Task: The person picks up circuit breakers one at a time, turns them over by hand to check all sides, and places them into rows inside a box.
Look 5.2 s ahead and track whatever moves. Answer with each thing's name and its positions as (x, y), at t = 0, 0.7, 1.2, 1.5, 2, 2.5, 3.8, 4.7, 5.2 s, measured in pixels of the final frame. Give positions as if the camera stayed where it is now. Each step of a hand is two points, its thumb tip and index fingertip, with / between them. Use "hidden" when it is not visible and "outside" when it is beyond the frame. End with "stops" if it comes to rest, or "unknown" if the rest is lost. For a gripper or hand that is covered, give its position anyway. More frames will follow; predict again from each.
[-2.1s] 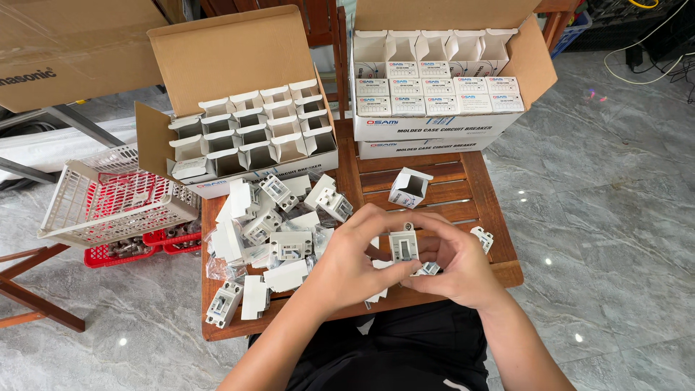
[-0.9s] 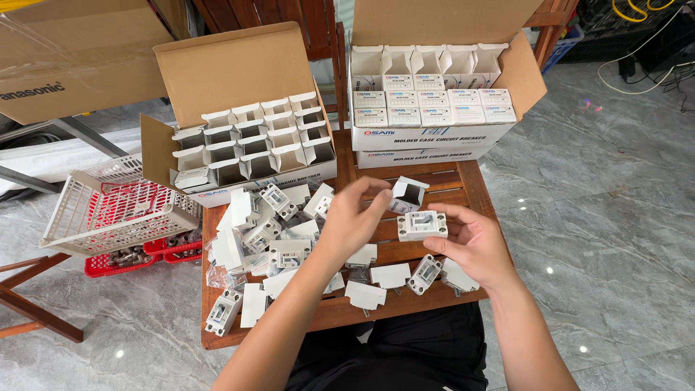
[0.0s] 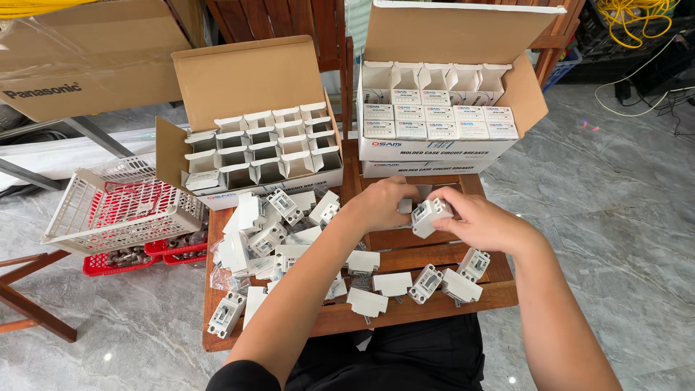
white circuit breaker: (430, 216) (428, 201) (418, 207) (419, 209) (423, 209) (423, 209) (423, 209) (423, 209) hidden
small white product box: (405, 206) (410, 213) (413, 207) (414, 209) (416, 211) stops
small clear bag of screws: hidden hidden hidden hidden (377, 246) (405, 254) (406, 258) (408, 248) (417, 197)
left hand: (408, 217)/(415, 204) (407, 224)/(405, 200) (409, 223)/(405, 199) (366, 230)/(378, 216) (364, 236)/(372, 240) (400, 253)/(406, 251) (402, 259)/(403, 251) (408, 253)/(406, 242) (407, 201)/(410, 191)
right hand: (435, 227)/(433, 207) (433, 212)/(433, 190) (424, 221)/(425, 217) (426, 220)/(419, 205) (437, 231)/(428, 221) (411, 251)/(404, 233) (405, 264)/(404, 248) (408, 259)/(411, 245) (433, 206)/(427, 200)

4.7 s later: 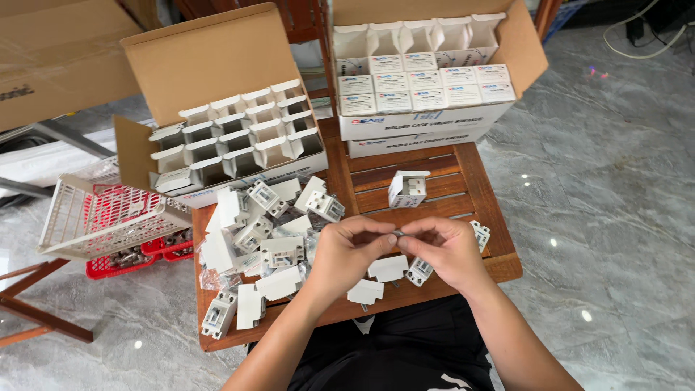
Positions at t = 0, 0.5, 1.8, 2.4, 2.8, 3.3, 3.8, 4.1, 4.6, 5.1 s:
small white product box: (407, 190) (410, 188) (399, 187) (412, 183) (410, 187) (410, 187) (407, 188) (409, 186) (409, 177) (366, 40)
small clear bag of screws: (397, 234) (405, 176) (395, 176) (416, 179) hidden hidden hidden hidden hidden hidden
left hand: (397, 240)/(394, 228) (394, 181)/(397, 170) (389, 186)/(391, 172) (402, 197)/(404, 188) (398, 195)/(400, 188) (403, 187)/(406, 179) (396, 187)/(403, 184) (395, 195)/(403, 192) (389, 197)/(393, 184) (364, 72)/(377, 34)
right hand: (398, 245)/(401, 230) (423, 184)/(416, 179) (405, 187)/(407, 193) (433, 189)/(422, 184) (421, 176)/(414, 173) (417, 184)/(413, 175) (419, 187)/(411, 180) (420, 192)/(413, 186) (414, 190)/(409, 155) (377, 61)/(368, 18)

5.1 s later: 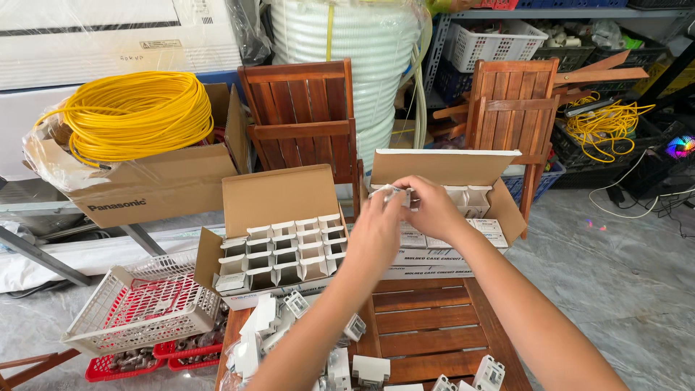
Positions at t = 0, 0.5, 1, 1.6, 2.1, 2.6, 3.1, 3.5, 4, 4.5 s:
small white product box: (393, 198) (392, 198) (381, 211) stops
small white product box: hidden hidden hidden (384, 188) (415, 315) (407, 312) stops
white circuit breaker: (352, 326) (352, 326) (352, 326) (352, 326) (351, 326) (372, 326) (409, 350) (400, 357) (414, 353) (416, 348)
left hand: (392, 218)/(402, 196) (376, 205)/(384, 195) (371, 227)/(372, 225) (379, 238)/(380, 232) (341, 343)/(358, 319) (388, 346)/(366, 322) (392, 370)/(389, 336) (387, 371)/(383, 335) (418, 388)/(398, 310) (411, 359)/(416, 328)
right hand: (400, 210)/(395, 185) (395, 206)/(395, 190) (399, 190)/(395, 184) (392, 170)/(394, 168) (422, 291)/(416, 291) (426, 311)/(417, 300) (413, 363)/(409, 328) (402, 386)/(398, 340) (417, 370)/(410, 323) (437, 365)/(410, 328)

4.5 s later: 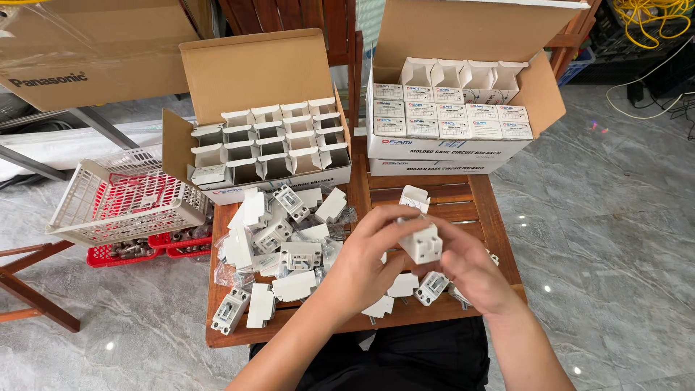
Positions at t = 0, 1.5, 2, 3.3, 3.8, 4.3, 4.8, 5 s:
left hand: (419, 252)/(429, 221) (431, 280)/(415, 207) (421, 272)/(422, 231) (425, 278)/(408, 203) (433, 274)/(429, 232) (417, 267)/(417, 220) (423, 264)/(426, 224) (435, 286)/(420, 222)
right hand: (446, 258)/(416, 222) (432, 273)/(417, 212) (418, 275)/(418, 221) (422, 282)/(422, 208) (437, 268)/(417, 235) (433, 264)/(440, 222) (421, 273)/(439, 219) (426, 268)/(431, 221)

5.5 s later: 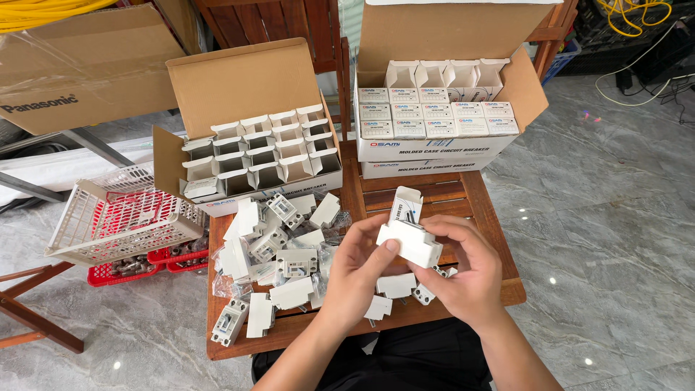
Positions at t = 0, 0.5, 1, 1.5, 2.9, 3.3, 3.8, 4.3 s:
white circuit breaker: (409, 243) (405, 246) (381, 237) (395, 259) (396, 276) (392, 260) (397, 266) (405, 249)
left hand: (394, 244)/(392, 221) (401, 257)/(397, 237) (368, 229)/(370, 203) (378, 226)/(411, 236) (382, 241)/(411, 262) (373, 232)/(405, 240) (378, 232)/(412, 235) (391, 230)/(406, 222)
right hand: (412, 261)/(426, 229) (402, 257)/(416, 222) (398, 268)/(406, 233) (385, 273)/(395, 242) (397, 272)/(405, 268) (381, 289)/(386, 249) (406, 281)/(412, 230) (431, 251)/(429, 229)

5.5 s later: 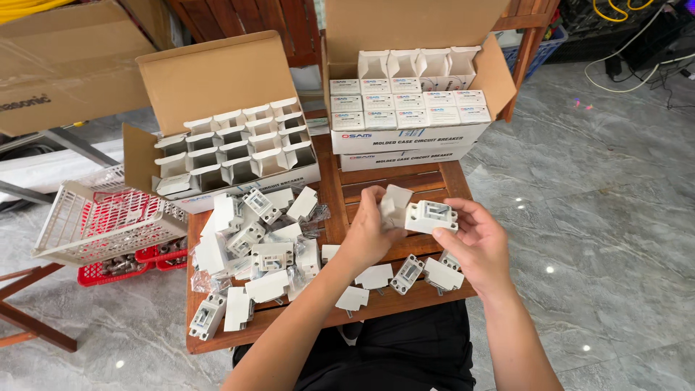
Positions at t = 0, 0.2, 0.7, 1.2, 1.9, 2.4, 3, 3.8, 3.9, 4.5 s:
small white product box: (394, 207) (385, 225) (396, 241) (396, 238) (384, 248) (387, 250) (377, 256) hidden hidden hidden
white circuit breaker: (432, 217) (407, 227) (414, 223) (406, 236) (390, 251) (390, 251) hidden hidden hidden hidden
small clear bag of screws: (319, 213) (319, 213) (319, 213) (319, 213) hidden hidden (387, 235) (390, 237) (390, 238) (398, 240)
left hand: (402, 233)/(386, 195) (399, 244)/(397, 214) (396, 238)/(399, 235) (386, 249)/(388, 243) (330, 217)/(340, 212) (323, 216)/(330, 216) (380, 237)/(378, 217) (385, 249)/(378, 229) (387, 249)/(380, 229) (383, 240)/(391, 233)
right hand: (432, 234)/(447, 203) (409, 245)/(411, 211) (418, 235)/(418, 206) (408, 250)/(400, 241) (402, 255)/(395, 252) (414, 249)/(403, 250) (386, 252)/(387, 235) (391, 247)/(391, 245) (393, 245)/(391, 244) (405, 240)/(401, 236)

